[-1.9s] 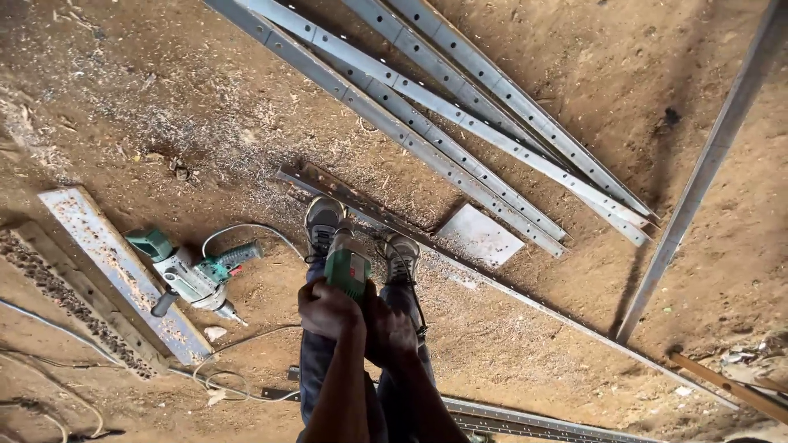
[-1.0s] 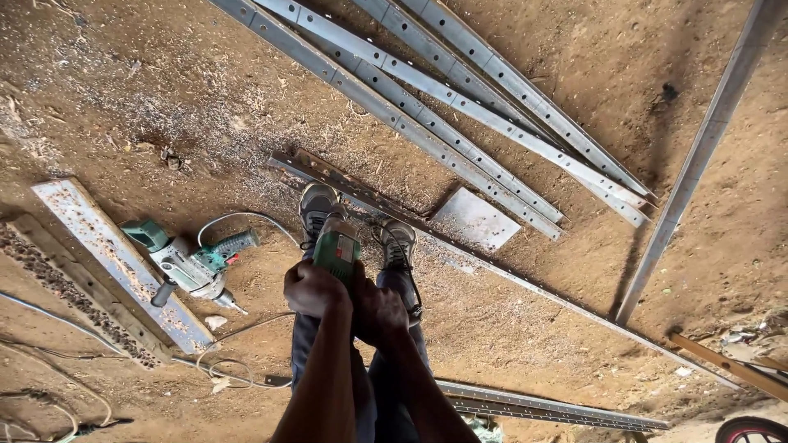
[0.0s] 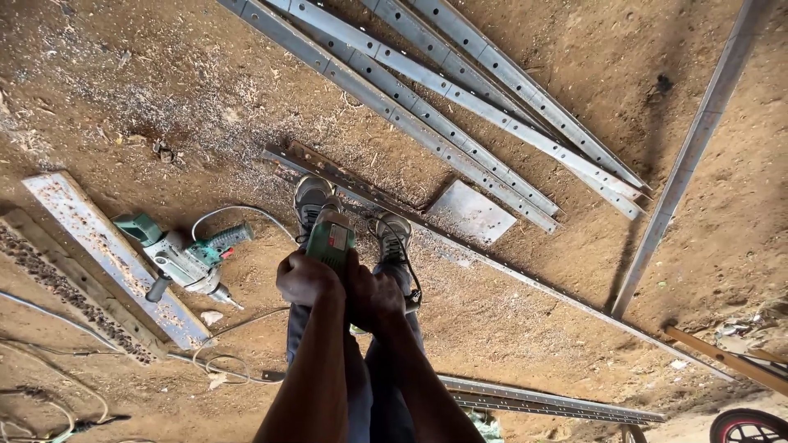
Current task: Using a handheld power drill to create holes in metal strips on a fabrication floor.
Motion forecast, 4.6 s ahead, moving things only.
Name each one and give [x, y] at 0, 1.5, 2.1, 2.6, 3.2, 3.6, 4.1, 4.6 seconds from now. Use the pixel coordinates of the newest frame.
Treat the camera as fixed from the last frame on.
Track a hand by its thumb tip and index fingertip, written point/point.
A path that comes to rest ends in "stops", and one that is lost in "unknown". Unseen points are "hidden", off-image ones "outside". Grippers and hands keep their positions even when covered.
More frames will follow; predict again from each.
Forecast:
green handheld power drill: [330, 241] [330, 238] [328, 239] [321, 243] [383, 352] [384, 349] [341, 304] [333, 263]
left hand: [297, 261]/[306, 246] [298, 256]/[307, 242] [295, 258]/[304, 245] [299, 251]/[296, 246] [367, 305]/[374, 316] [357, 306]/[370, 306] [322, 253]/[337, 267] [317, 217]/[333, 231]
right hand: [345, 293]/[352, 250] [349, 290]/[354, 247] [346, 286]/[351, 248] [348, 288]/[341, 238] [403, 402]/[412, 358] [407, 393]/[414, 350] [349, 354]/[366, 305] [350, 306]/[356, 270]

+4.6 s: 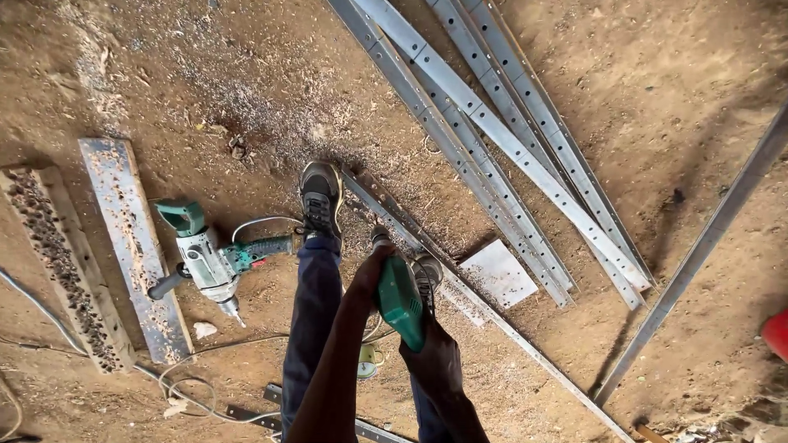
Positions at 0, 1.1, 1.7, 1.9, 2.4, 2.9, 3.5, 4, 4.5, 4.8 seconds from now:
green handheld power drill: [398, 293] [389, 281] [382, 271] [384, 270] [390, 277] [390, 276] [392, 276] [391, 276] [390, 274] [386, 269]
left hand: [392, 245]/[401, 261] [387, 238]/[394, 253] [362, 271]/[370, 267] [367, 271]/[373, 268] [380, 277]/[383, 274] [380, 280]/[383, 273] [382, 279]/[386, 275] [382, 280]/[387, 275] [382, 279]/[386, 273] [392, 276]/[396, 280]
right hand: [409, 340]/[420, 304] [398, 330]/[414, 288] [381, 325]/[404, 292] [390, 322]/[406, 293] [391, 326]/[408, 296] [394, 323]/[406, 299] [396, 324]/[410, 296] [400, 326]/[408, 299] [397, 327]/[410, 295] [390, 329]/[406, 294]

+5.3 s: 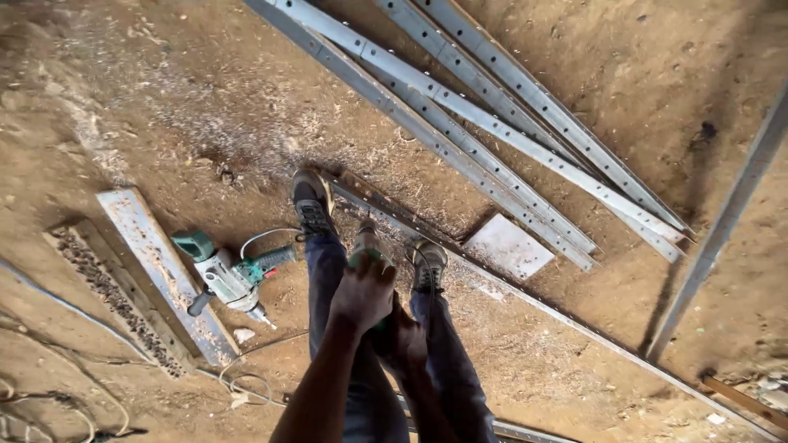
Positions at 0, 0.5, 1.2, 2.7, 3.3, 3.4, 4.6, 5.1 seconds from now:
left hand: [384, 283]/[385, 282] [386, 278]/[389, 284] [386, 275]/[389, 282] [380, 270]/[385, 276] stops
right hand: [373, 319]/[390, 280] [373, 319]/[387, 290] [382, 317]/[387, 301] [380, 318]/[387, 298] [374, 318]/[384, 292] [372, 321]/[382, 295] [374, 312]/[385, 286] [377, 311]/[389, 281]

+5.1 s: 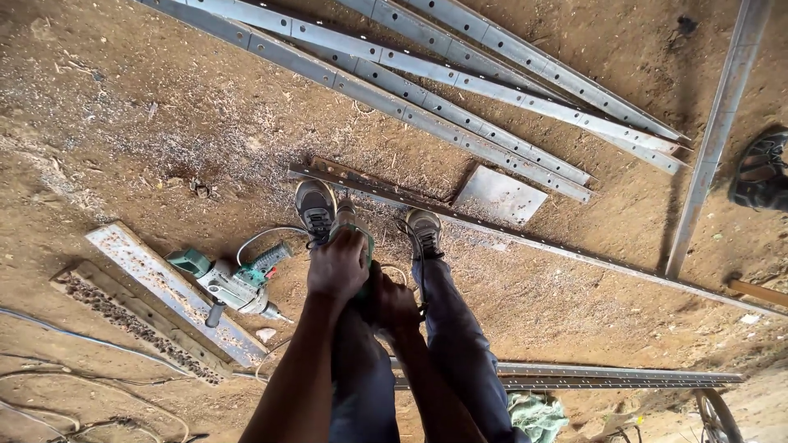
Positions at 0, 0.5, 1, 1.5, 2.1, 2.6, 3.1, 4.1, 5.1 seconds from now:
green handheld power drill: [351, 240] [353, 243] [362, 245] [358, 269] [387, 318] [373, 316] [376, 319] [334, 312] [355, 284]
left hand: [359, 248]/[361, 253] [356, 245]/[357, 251] [346, 242]/[347, 242] [375, 249]/[367, 251] [407, 300]/[352, 292] [389, 296]/[347, 290] [337, 279]/[341, 278] [303, 273]/[315, 274] [338, 239]/[346, 248]
right hand: [369, 291]/[375, 261] [367, 291]/[369, 262] [381, 268]/[378, 254] [372, 288]/[378, 262] [412, 351]/[405, 323] [401, 349]/[392, 323] [424, 345]/[423, 329] [333, 172]/[322, 158] [360, 334]/[380, 311]

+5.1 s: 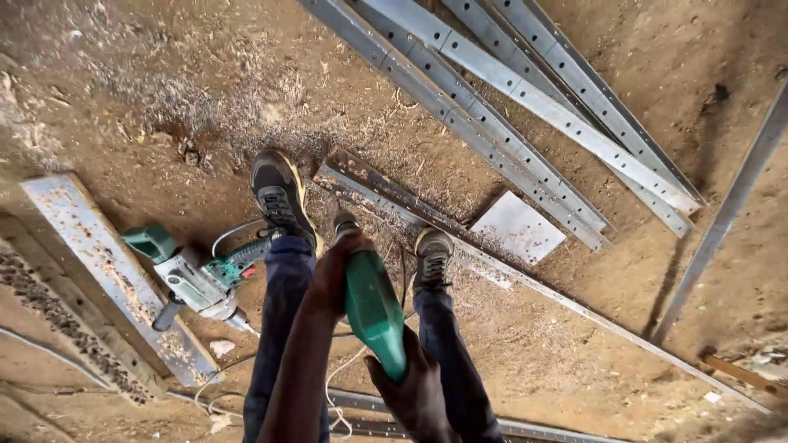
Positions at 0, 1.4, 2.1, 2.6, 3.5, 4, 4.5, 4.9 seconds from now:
green handheld power drill: [371, 295] [326, 260] [321, 243] [324, 238] [328, 231] [331, 233] [328, 228] [326, 228]
left hand: [360, 236]/[365, 249] [300, 267]/[304, 260] [272, 256]/[296, 264] [279, 254]/[296, 253] [283, 248]/[288, 249] [287, 248]/[298, 248] [281, 246]/[290, 247] [281, 241]/[300, 244]
right hand: [369, 360]/[394, 333] [341, 321]/[351, 282] [336, 323]/[345, 292] [346, 317]/[349, 292] [347, 309]/[361, 315] [353, 317]/[356, 286] [356, 309]/[356, 286] [353, 311]/[362, 255]

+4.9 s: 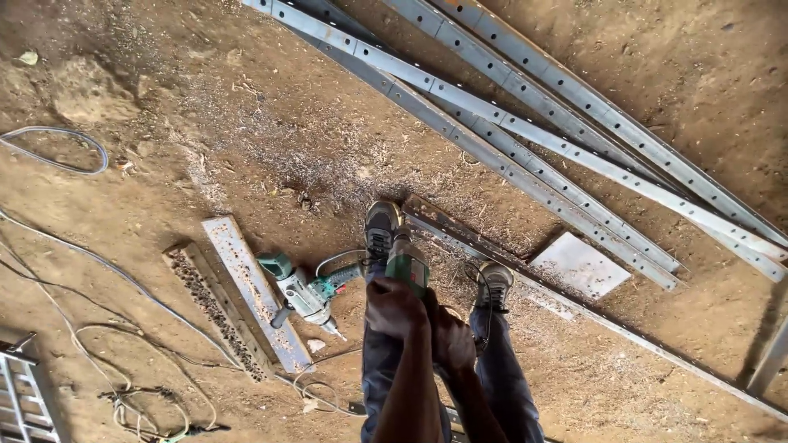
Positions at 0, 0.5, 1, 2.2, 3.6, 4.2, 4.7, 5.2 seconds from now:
right hand: [423, 332]/[433, 289] [416, 317]/[426, 319] [416, 318]/[422, 325] [414, 313]/[421, 298] [413, 308]/[421, 298] [412, 313]/[420, 299] [414, 316]/[421, 292] [427, 295]/[420, 279]

